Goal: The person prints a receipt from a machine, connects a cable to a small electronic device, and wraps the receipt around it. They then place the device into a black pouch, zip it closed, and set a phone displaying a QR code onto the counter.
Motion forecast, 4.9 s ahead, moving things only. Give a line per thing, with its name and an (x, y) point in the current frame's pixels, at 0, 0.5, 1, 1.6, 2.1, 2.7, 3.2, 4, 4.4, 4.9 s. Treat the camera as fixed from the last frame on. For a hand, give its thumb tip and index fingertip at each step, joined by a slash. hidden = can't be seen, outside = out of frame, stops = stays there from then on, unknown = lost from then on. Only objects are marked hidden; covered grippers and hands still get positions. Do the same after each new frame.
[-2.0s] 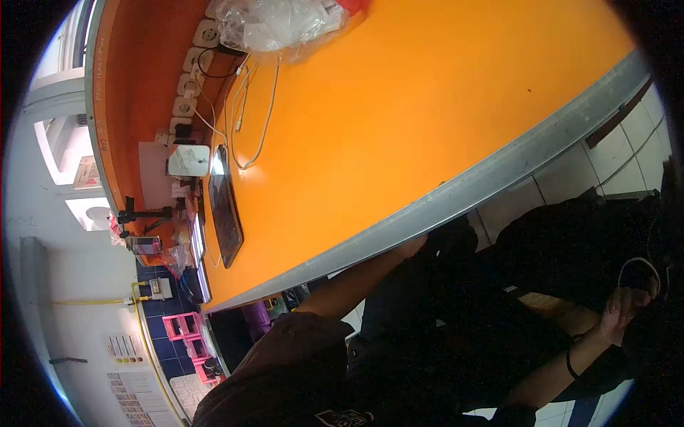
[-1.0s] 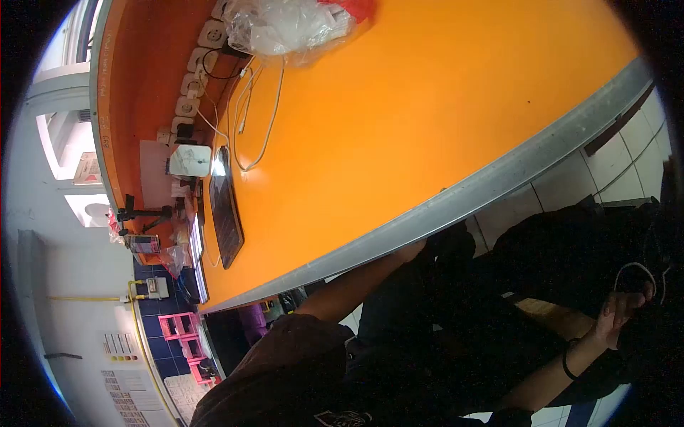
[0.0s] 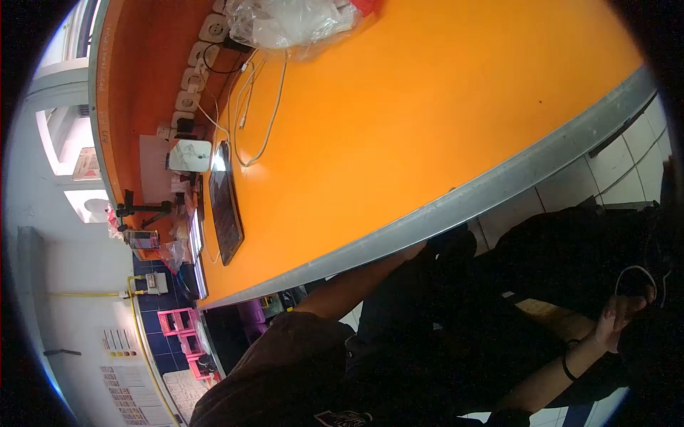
small black electronic device: (641, 328) (640, 329) (640, 328) (640, 327) (638, 326) (631, 321) (618, 319) (634, 284) (633, 276) (632, 279)
left hand: (434, 225)/(422, 213) (434, 225)/(423, 213) (434, 225)/(422, 213) (434, 227)/(424, 210) (430, 223)/(420, 209) (425, 225)/(415, 210) (394, 232)/(383, 231) (398, 224)/(387, 214) stops
right hand: (631, 340)/(645, 294) (630, 341)/(645, 293) (633, 336)/(642, 295) (631, 340)/(646, 295) (634, 324)/(639, 293) unknown

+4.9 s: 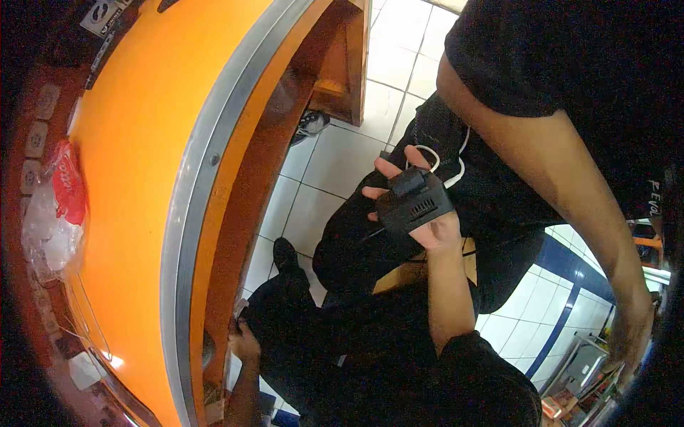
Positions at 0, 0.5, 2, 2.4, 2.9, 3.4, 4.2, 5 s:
small black electronic device: (415, 203) (418, 209) (473, 198) (476, 210) (467, 210) (483, 181) (474, 191) (464, 197)
right hand: (432, 209)/(404, 142) (451, 199)/(399, 143) (481, 195)/(441, 166) (457, 187)/(437, 168) (438, 190)/(424, 165) (475, 190)/(457, 179) (466, 182)/(437, 162) (460, 192)/(434, 166)

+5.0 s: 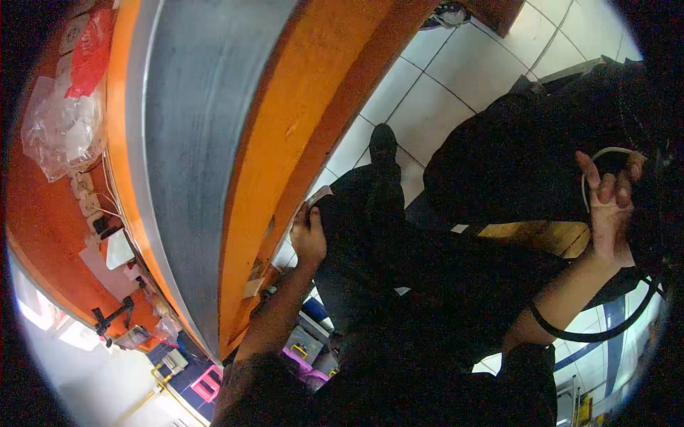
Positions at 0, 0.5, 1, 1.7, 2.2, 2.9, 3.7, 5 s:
small black electronic device: (650, 216) (649, 218) (650, 219) (657, 214) hidden (661, 240) (661, 243) (629, 173)
right hand: (648, 207)/(638, 150) (654, 203)/(627, 155) (660, 209)/(627, 150) (658, 204)/(629, 164) (654, 237)/(656, 193) (651, 212)/(649, 194) (650, 218)/(647, 190) (643, 204)/(612, 131)

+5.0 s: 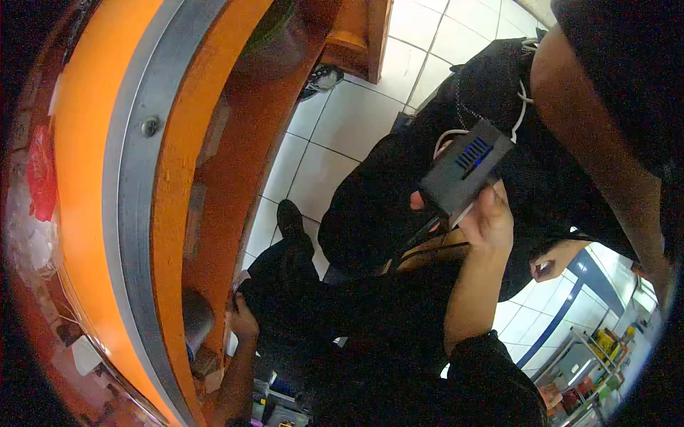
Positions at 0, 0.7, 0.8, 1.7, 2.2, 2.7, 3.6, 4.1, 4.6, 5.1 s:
small black electronic device: (465, 171) (531, 198) (530, 198) (533, 190) hidden hidden hidden hidden (545, 186) (506, 188)
white paper receipt: (243, 279) (241, 279) (241, 279) hidden hidden hidden hidden hidden hidden (307, 257)
right hand: (486, 189)/(442, 143) (499, 179)/(475, 174) (510, 177)/(487, 170) (511, 180)/(494, 171) (504, 196)/(503, 184) (491, 199)/(494, 182) (494, 197)/(493, 184) (486, 197)/(486, 185) (509, 192)/(501, 183) (514, 224)/(451, 165)

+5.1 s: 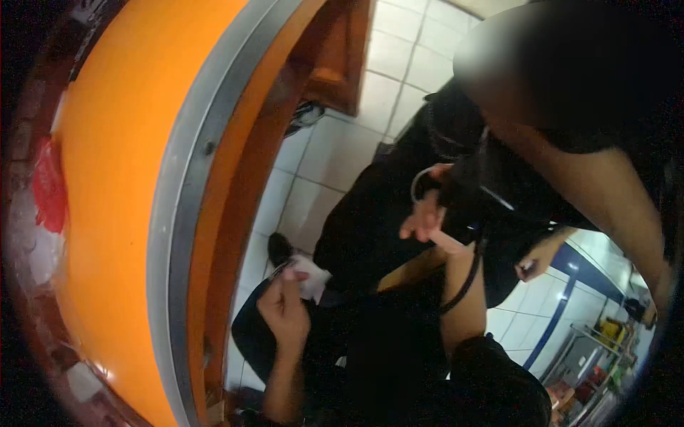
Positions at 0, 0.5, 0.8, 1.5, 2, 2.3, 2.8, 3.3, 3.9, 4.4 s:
small black electronic device: (478, 197) (451, 185) (446, 190) (447, 184) (459, 195) (456, 195) (456, 194) (454, 188) (475, 194) (473, 192)
white paper receipt: (309, 278) (400, 275) (432, 263) (428, 251) (433, 265) (432, 264) (435, 261) (435, 261) (443, 274) (441, 274)
left hand: (289, 267)/(302, 273) (412, 183)/(433, 196) (444, 180)/(474, 183) (437, 171)/(462, 170) (447, 184)/(475, 183) (446, 180)/(470, 176) (445, 181)/(467, 180) (436, 178)/(460, 172) (441, 186)/(472, 186) (445, 183)/(479, 193)
right hand: (489, 227)/(429, 184) (483, 214)/(419, 167) (465, 189)/(433, 185) unknown

